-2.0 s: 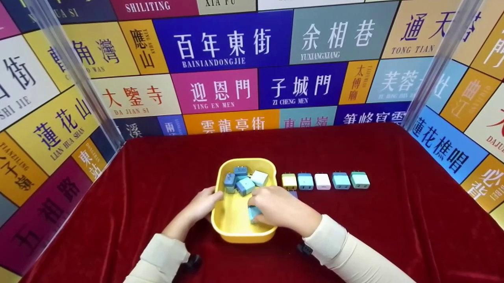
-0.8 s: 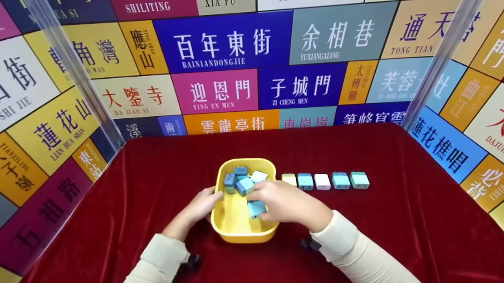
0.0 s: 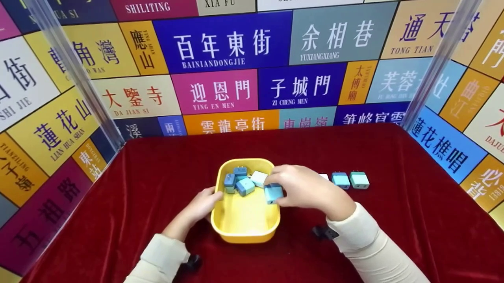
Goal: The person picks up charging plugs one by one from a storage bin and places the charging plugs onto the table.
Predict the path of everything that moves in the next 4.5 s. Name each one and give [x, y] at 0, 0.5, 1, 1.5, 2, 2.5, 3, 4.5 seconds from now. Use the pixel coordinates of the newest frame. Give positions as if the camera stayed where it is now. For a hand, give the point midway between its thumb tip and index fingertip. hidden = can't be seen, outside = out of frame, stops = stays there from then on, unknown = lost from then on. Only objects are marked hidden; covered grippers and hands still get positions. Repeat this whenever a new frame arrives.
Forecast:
light blue charging plug: [273, 193] [289, 187] [301, 187] [308, 194] [309, 199] stops
right hand: [274, 191] [290, 183] [304, 183] [314, 190] [313, 193] [315, 195] stops

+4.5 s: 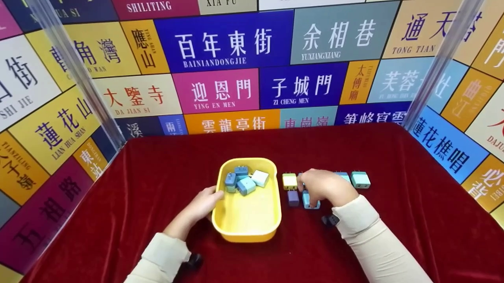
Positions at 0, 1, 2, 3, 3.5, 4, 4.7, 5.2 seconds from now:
two-tone blue charging plug: [246, 186] [246, 186] [246, 186] [246, 186] [243, 189] [244, 193] [246, 199] [247, 200]
right hand: [312, 196] [316, 179] [276, 180] [254, 184] [249, 184] [253, 187] [255, 193] [249, 198]

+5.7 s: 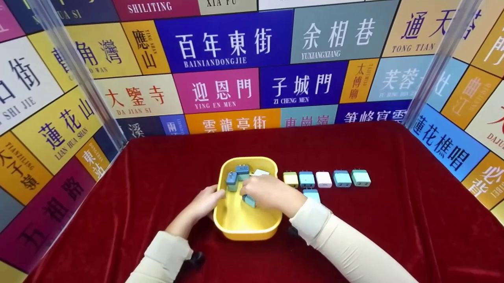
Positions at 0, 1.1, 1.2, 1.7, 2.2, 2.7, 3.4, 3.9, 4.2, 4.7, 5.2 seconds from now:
two-tone blue charging plug: [249, 200] [249, 207] [249, 207] [252, 204] [261, 199] [278, 191] [303, 189] [315, 187] [324, 188] [331, 192] [330, 196]
right hand: [254, 194] [256, 203] [256, 204] [256, 200] [262, 197] [277, 189] [303, 186] [316, 185] [325, 185] [332, 189] [333, 193]

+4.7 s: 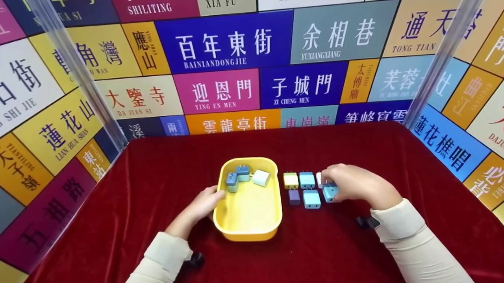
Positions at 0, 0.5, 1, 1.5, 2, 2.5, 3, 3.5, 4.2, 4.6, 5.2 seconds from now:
right hand: [332, 190] [333, 194] [333, 196] [332, 198] [332, 198] [339, 193] [334, 188] [323, 180] [301, 180] [294, 187] [281, 186]

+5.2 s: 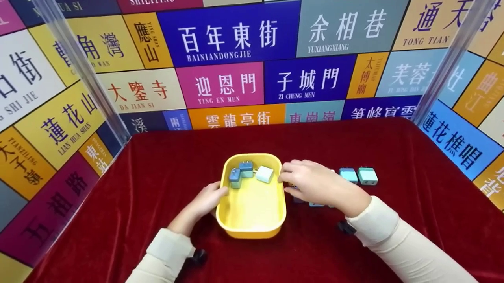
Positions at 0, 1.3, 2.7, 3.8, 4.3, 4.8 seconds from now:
pale blue-white charging plug: [264, 175] [262, 177] [259, 191] [255, 203] [252, 205] [259, 200]
right hand: [286, 183] [266, 174] [263, 187] [259, 201] [256, 203] [260, 197]

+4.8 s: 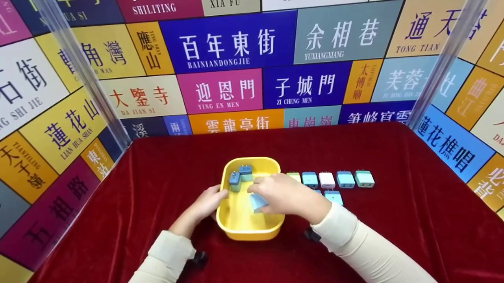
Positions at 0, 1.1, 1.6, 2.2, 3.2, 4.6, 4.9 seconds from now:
pale blue-white charging plug: [258, 202] [278, 199] [294, 193] [313, 193] [344, 182] [352, 197] [352, 198]
right hand: [260, 199] [278, 197] [295, 190] [313, 191] [345, 181] [354, 194] [354, 195]

